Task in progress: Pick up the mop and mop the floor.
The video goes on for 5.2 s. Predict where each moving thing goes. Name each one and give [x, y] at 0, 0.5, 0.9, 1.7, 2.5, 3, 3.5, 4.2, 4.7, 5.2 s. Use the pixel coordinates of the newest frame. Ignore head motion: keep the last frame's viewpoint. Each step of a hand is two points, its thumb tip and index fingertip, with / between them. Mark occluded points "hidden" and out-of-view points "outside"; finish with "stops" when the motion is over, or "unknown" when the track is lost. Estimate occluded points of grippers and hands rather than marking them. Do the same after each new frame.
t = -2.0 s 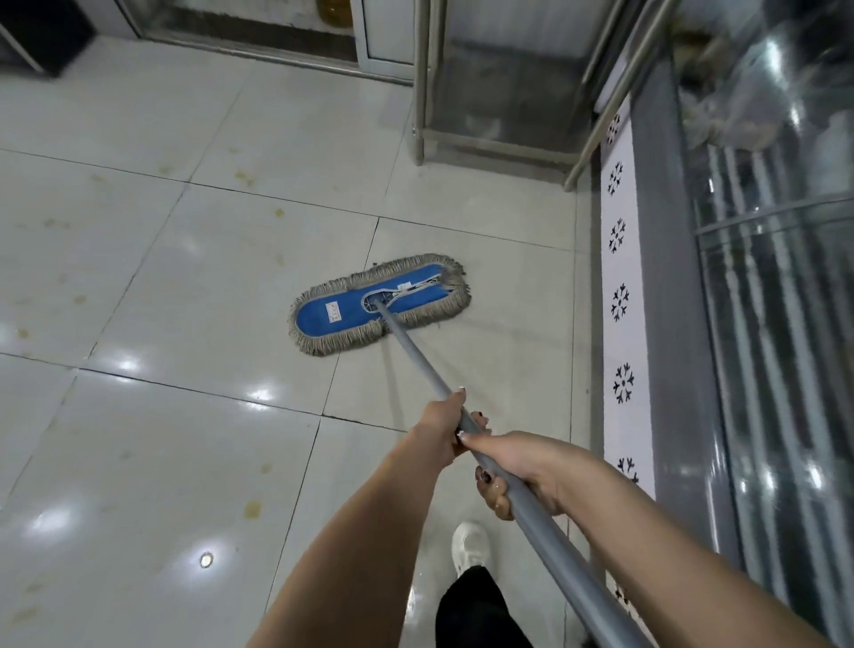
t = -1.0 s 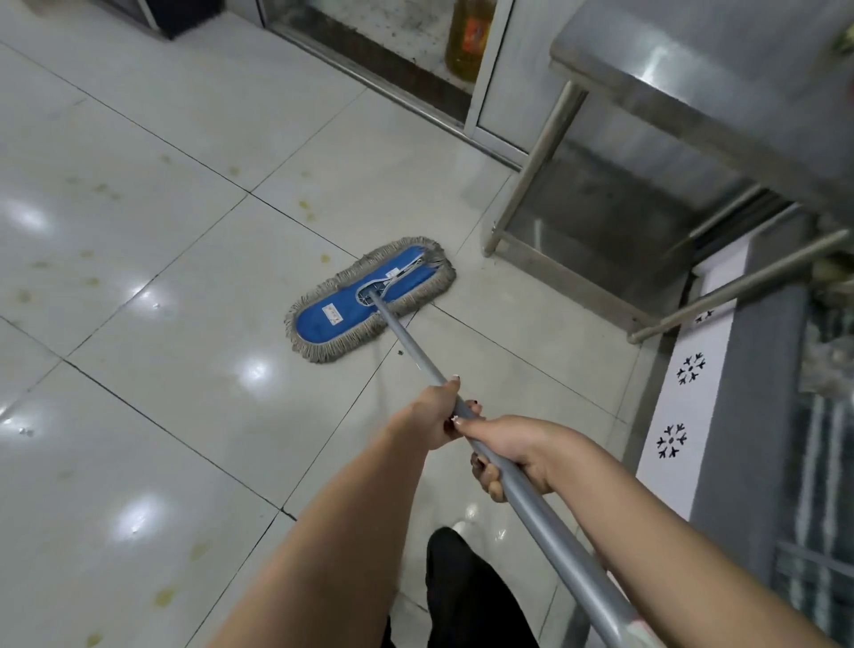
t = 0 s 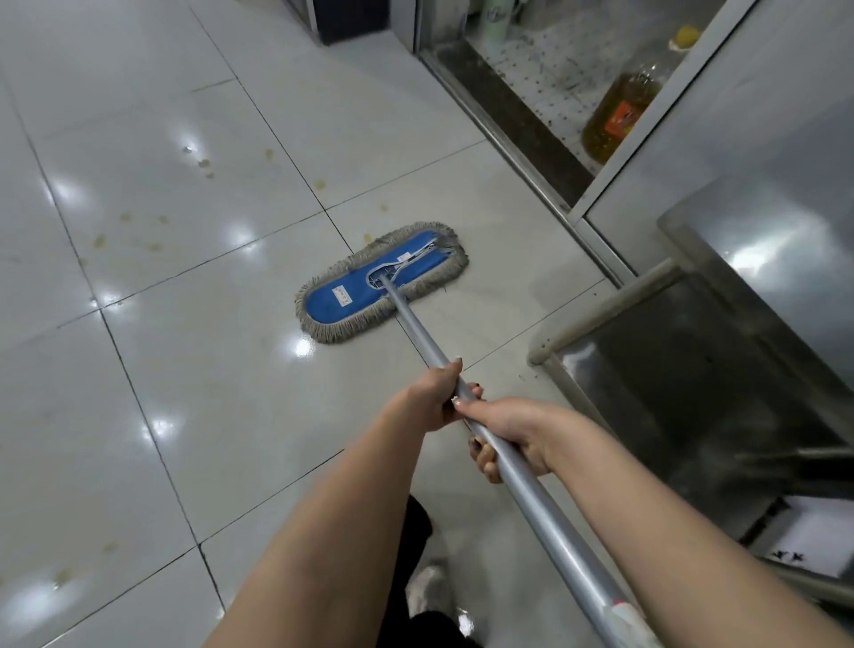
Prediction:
blue flat mop with grey handle: [434, 355] [395, 198] [371, 108] [350, 50] [400, 138] [375, 108] [334, 25] outside outside outside
left hand: [464, 360]/[464, 379] [424, 214]/[425, 230] [397, 126]/[398, 137] [371, 69]/[371, 85] [425, 155]/[428, 168] [400, 125]/[401, 138] [356, 43]/[358, 58] outside outside outside
right hand: [447, 405]/[468, 439] [408, 223]/[425, 242] [383, 124]/[399, 135] [361, 68]/[376, 73] [418, 156]/[438, 166] [391, 119]/[411, 128] [350, 30]/[364, 33] outside outside outside

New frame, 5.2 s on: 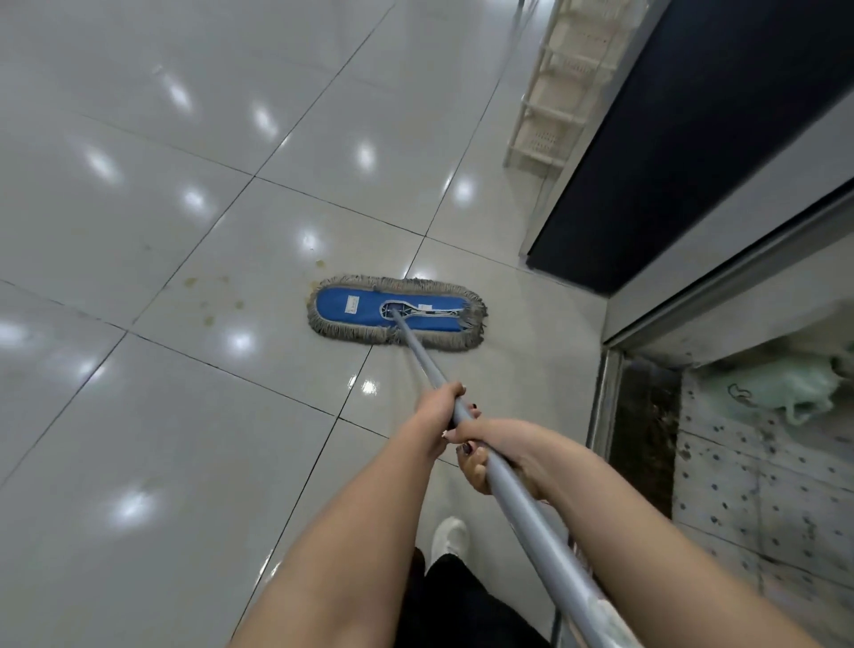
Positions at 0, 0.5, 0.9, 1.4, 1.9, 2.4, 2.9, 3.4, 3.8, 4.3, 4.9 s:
blue flat mop with grey handle: [434, 373] [419, 389] [464, 412] [575, 437] [523, 398] [405, 291] [325, 221] [225, 198] [107, 192] [109, 209] [231, 257]
left hand: [464, 393]/[463, 398] [453, 401]/[446, 409] [499, 419]/[494, 424] [585, 421]/[592, 429] [542, 388]/[548, 392] [433, 292]/[432, 291] [354, 228]/[349, 224] [259, 202]/[253, 198] [151, 199]/[142, 199] [155, 220]/[143, 219] [271, 262]/[263, 262]
right hand: [443, 447]/[458, 450] [429, 459]/[445, 467] [513, 507]/[524, 500] [671, 505]/[697, 499] [578, 438]/[616, 447] [448, 307]/[478, 311] [357, 227]/[383, 225] [252, 207]/[274, 207] [127, 208]/[143, 207] [128, 221]/[143, 229] [264, 276]/[285, 273]

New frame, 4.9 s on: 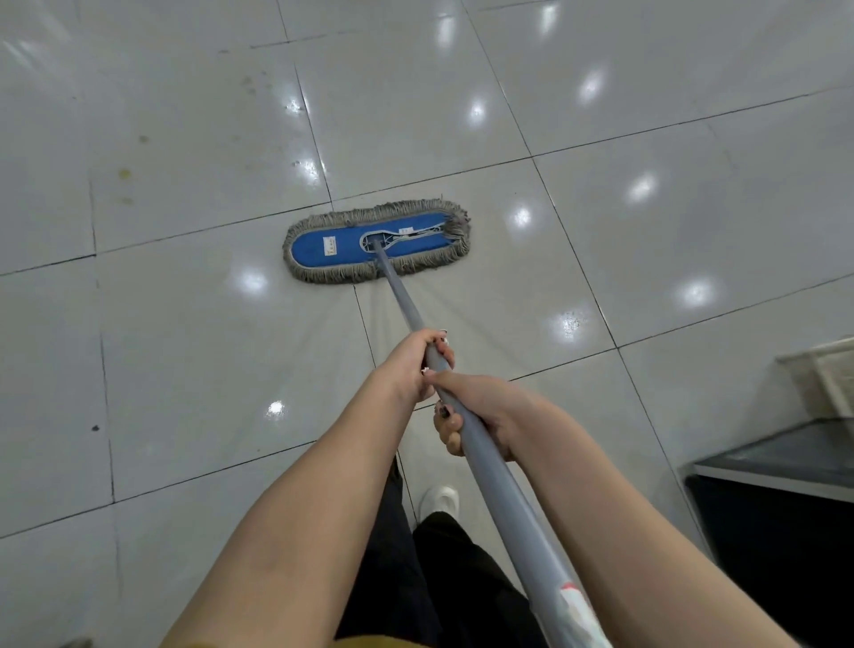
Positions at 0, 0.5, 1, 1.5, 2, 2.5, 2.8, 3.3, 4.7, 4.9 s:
blue flat mop with grey handle: [414, 318] [411, 296] [353, 172] [312, 120] [306, 225] [246, 380] [182, 487] outside [70, 422] [33, 349]
left hand: [446, 337]/[438, 339] [437, 300]/[436, 316] [385, 187]/[381, 199] [348, 145]/[339, 145] [346, 240]/[338, 247] [302, 375]/[289, 389] [255, 465]/[233, 489] [268, 626]/outside [167, 411]/[151, 430] [131, 346]/[113, 362]
right hand: [417, 380]/[437, 404] [423, 346]/[434, 373] [361, 207]/[369, 222] [314, 142]/[319, 159] [302, 269]/[320, 289] [238, 456]/[255, 483] [156, 586]/[174, 629] outside [51, 503]/[44, 548] [10, 409]/[1, 446]

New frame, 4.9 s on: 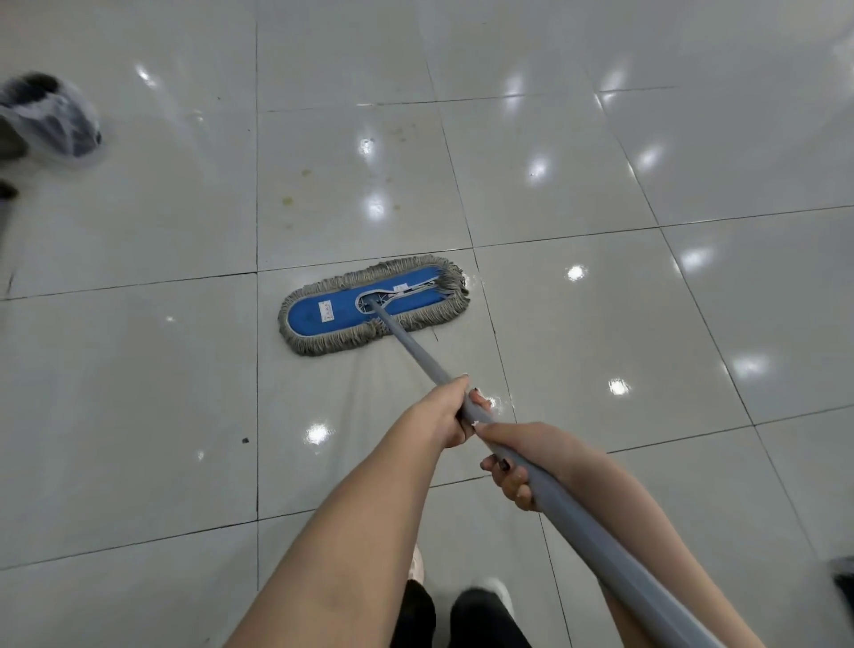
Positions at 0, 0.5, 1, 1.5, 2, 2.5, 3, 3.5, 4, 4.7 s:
blue flat mop with grey handle: [438, 374] [389, 218] [332, 98] [250, 3] [247, 5] [295, 82] [330, 126] [338, 88] outside outside
left hand: [475, 378]/[473, 392] [429, 243]/[425, 247] [369, 127]/[364, 128] [289, 38]/[281, 35] [284, 35]/[279, 38] [339, 126]/[331, 122] [374, 171]/[364, 166] [379, 133]/[373, 129] [357, 43]/[350, 37] outside
right hand: [471, 432]/[488, 468] [415, 240]/[428, 261] [346, 101]/[353, 114] [252, 3]/[252, 9] [247, 9]/[247, 10] [294, 90]/[297, 96] [329, 142]/[327, 150] [340, 94]/[335, 99] outside outside

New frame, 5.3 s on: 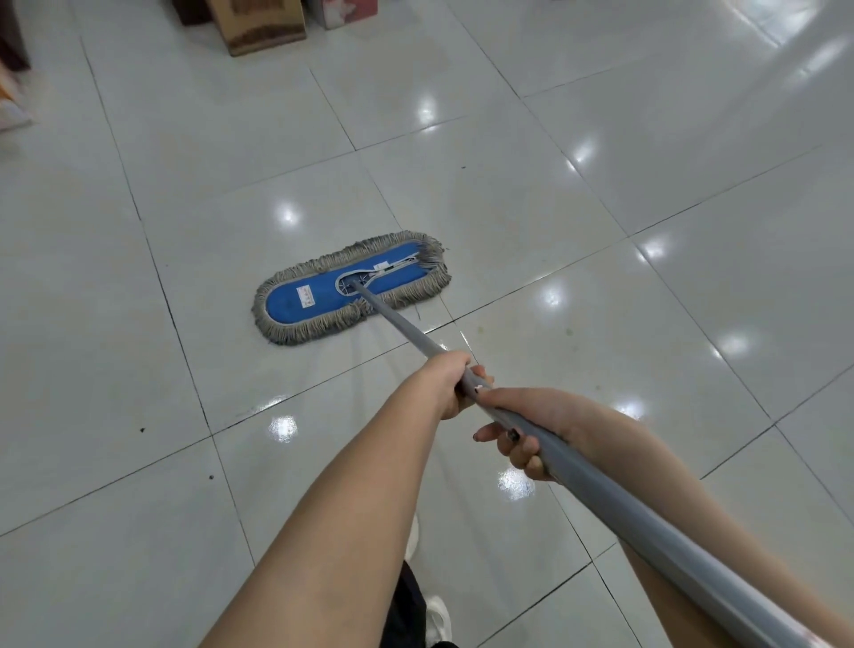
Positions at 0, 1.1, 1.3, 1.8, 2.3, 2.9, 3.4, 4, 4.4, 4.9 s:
blue flat mop with grey handle: [427, 345] [724, 514] [777, 584] outside outside outside outside outside outside outside
left hand: [469, 365]/[473, 370] [715, 496]/[733, 509] [752, 550]/[774, 569] outside outside outside outside outside outside outside
right hand: [468, 394]/[483, 443] [844, 603]/outside outside outside outside outside outside outside outside outside

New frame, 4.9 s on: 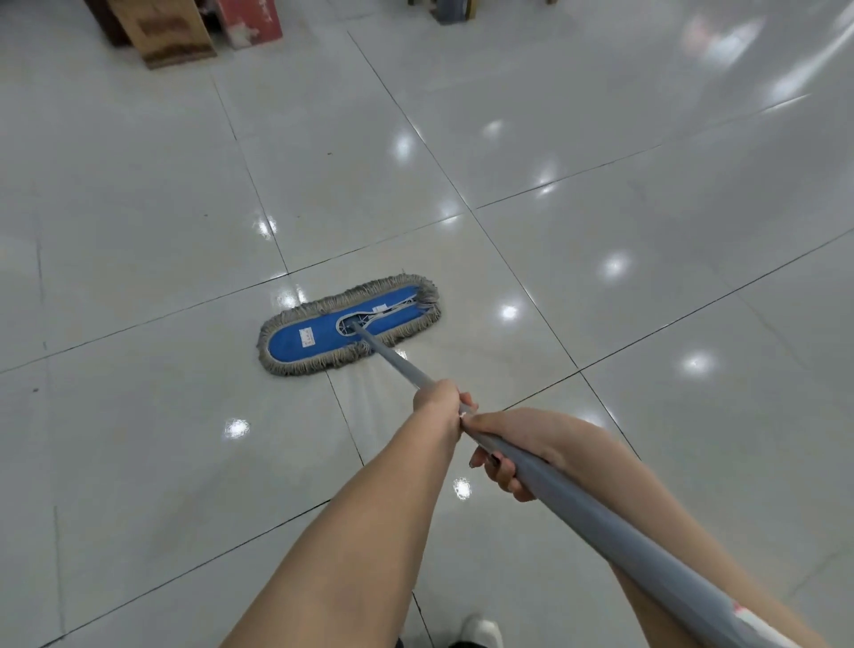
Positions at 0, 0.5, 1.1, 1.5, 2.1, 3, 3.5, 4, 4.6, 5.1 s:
blue flat mop with grey handle: [416, 375] [505, 559] [465, 480] [381, 382] [249, 247] [153, 133] [58, 83] [51, 17] outside outside
left hand: [454, 400]/[458, 397] [531, 542]/[540, 549] [497, 470]/[501, 475] [416, 382]/[418, 381] [291, 256]/[296, 256] [202, 143]/[207, 147] [129, 84]/[142, 94] [55, 29]/[97, 58] outside outside
right hand: [457, 419]/[478, 462] [594, 640]/outside [528, 526]/[566, 584] [425, 412]/[460, 447] [274, 249]/[304, 262] [169, 103]/[200, 111] [65, 24]/[75, 20] outside outside outside

